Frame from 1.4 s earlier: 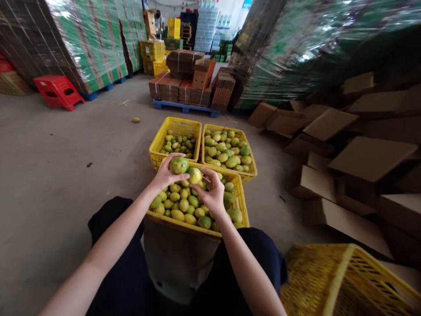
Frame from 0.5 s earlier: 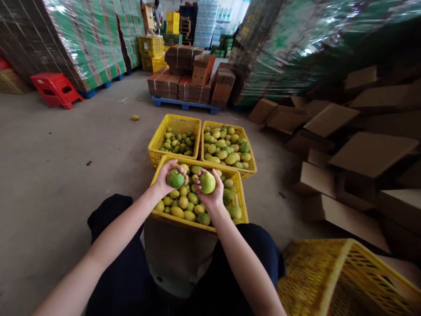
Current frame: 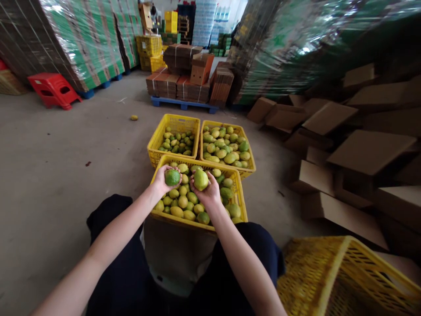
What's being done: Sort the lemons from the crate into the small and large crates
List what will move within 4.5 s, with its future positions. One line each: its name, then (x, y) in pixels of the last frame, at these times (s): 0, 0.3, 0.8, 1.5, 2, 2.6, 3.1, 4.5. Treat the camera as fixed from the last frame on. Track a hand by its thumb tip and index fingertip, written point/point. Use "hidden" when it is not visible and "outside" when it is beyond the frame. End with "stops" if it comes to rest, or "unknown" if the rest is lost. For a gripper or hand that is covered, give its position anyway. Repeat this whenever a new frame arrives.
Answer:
dark green lemon: (172, 177) (172, 177) (190, 210) hidden hidden hidden hidden hidden
pale yellow-green lemon: (201, 180) (202, 181) (221, 175) (229, 179) (205, 189) hidden hidden hidden
left hand: (174, 169)/(174, 167) (173, 167)/(173, 166) (197, 198)/(198, 207) (181, 170)/(181, 170) (188, 174)/(177, 182) (173, 189)/(169, 188) (177, 194)/(175, 190) (182, 199)/(180, 195)
right hand: (205, 172)/(200, 168) (204, 171)/(200, 170) (222, 167)/(219, 163) (232, 173)/(230, 168) (206, 181)/(204, 181) (245, 135)/(241, 139) unknown

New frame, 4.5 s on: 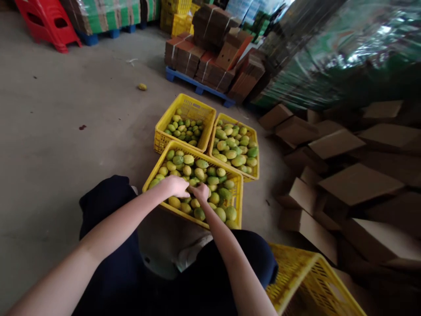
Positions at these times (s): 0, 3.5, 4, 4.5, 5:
large green and yellow lemon: hidden hidden (205, 178) (202, 170) (199, 165)
left hand: (189, 195)/(185, 188) (207, 190)/(203, 187) (222, 172)/(220, 171) (205, 156)/(215, 163) (205, 150)/(213, 158)

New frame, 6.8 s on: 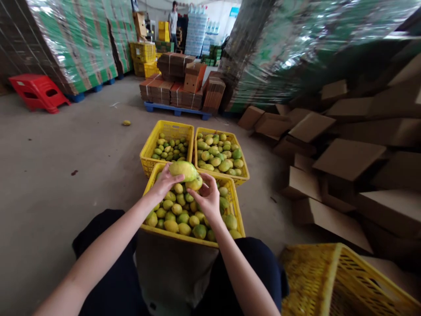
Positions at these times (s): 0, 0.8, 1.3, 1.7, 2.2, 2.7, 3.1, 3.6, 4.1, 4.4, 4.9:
large green and yellow lemon: (183, 171) (188, 189) (183, 188) (172, 194) (192, 182) (202, 189) (202, 189) (196, 190) (196, 187) (187, 185) (201, 197)
small yellow lemon: (194, 183) (212, 195) (213, 199) (193, 203) (208, 190) (220, 195) (218, 194) (215, 194) (215, 193) (214, 195) (207, 190)
left hand: (184, 176)/(176, 166) (200, 203)/(191, 178) (191, 203)/(184, 178) (181, 214)/(175, 182) (200, 199)/(192, 175) (207, 204)/(201, 181) (206, 203)/(203, 181) (198, 202)/(201, 181) (197, 186)/(198, 179) (187, 172)/(195, 180) (199, 184)/(205, 184)
right hand: (187, 188)/(200, 177) (204, 203)/(217, 190) (204, 205)/(214, 191) (188, 211)/(198, 194) (204, 195)/(211, 184) (215, 200)/(223, 190) (213, 200)/(220, 188) (214, 199)/(216, 190) (215, 197)/(215, 184) (219, 192)/(217, 187) (195, 199)/(200, 185)

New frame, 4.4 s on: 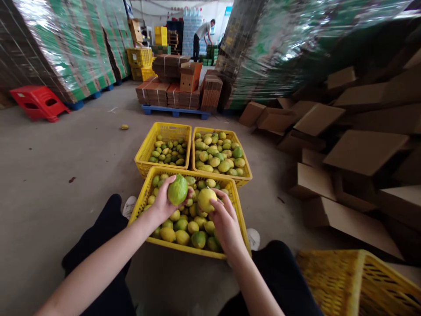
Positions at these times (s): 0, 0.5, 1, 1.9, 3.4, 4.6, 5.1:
large green and yellow lemon: (178, 190) (193, 202) (210, 196) (211, 191) (196, 203) (212, 197) (208, 199)
small yellow lemon: (207, 200) (199, 195) (193, 189) (188, 185) (184, 187) (173, 188) (173, 185)
left hand: (177, 176)/(187, 183) (191, 188)/(199, 188) (201, 195)/(196, 186) (188, 173)/(191, 182) (188, 182)/(189, 178) (165, 174)/(179, 177) (168, 173)/(182, 178)
right hand: (212, 197)/(211, 191) (186, 205)/(194, 188) (203, 198)/(206, 185) (198, 196)/(214, 179) (196, 189)/(199, 191) (219, 182)/(211, 187) (216, 183)/(209, 185)

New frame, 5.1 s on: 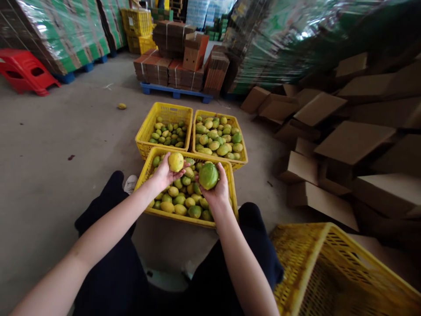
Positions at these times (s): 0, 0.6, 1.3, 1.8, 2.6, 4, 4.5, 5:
large green and yellow lemon: (209, 176) (203, 170) (207, 166) (202, 161) (200, 159) (243, 179) (211, 205) hidden
small yellow lemon: (176, 162) (182, 165) (186, 155) (182, 155) (181, 153) hidden hidden hidden
left hand: (171, 152)/(185, 157) (184, 158)/(187, 158) (188, 166)/(182, 147) (175, 156)/(176, 148) (183, 162)/(179, 144) (164, 144)/(165, 155) (178, 207)/(179, 199) (169, 197)/(170, 189)
right hand: (217, 162)/(211, 164) (208, 161)/(201, 165) (194, 173)/(218, 159) (200, 171)/(211, 161) (201, 169)/(208, 158) (251, 170)/(235, 175) (208, 195)/(211, 202) (230, 134)/(232, 138)

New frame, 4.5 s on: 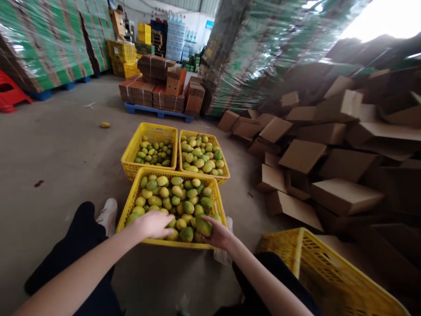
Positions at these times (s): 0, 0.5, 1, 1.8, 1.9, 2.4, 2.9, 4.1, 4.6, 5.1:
large oblong yellow-green lemon: (215, 239) (215, 239) (215, 239) (215, 239) (215, 239) (215, 239) hidden (171, 197) (124, 189) (121, 198)
left hand: (170, 233)/(170, 224) (160, 222)/(160, 213) (156, 219)/(155, 210) (151, 226)/(152, 213) (150, 226)/(151, 213) (148, 223)/(148, 212) (158, 223)/(156, 214) (180, 200)/(176, 188) (115, 175)/(133, 183) (114, 185)/(125, 190)
right hand: (200, 216)/(202, 223) (213, 154)/(215, 157) (203, 213)/(203, 211) (201, 230)/(203, 217) (199, 226)/(202, 215) unknown

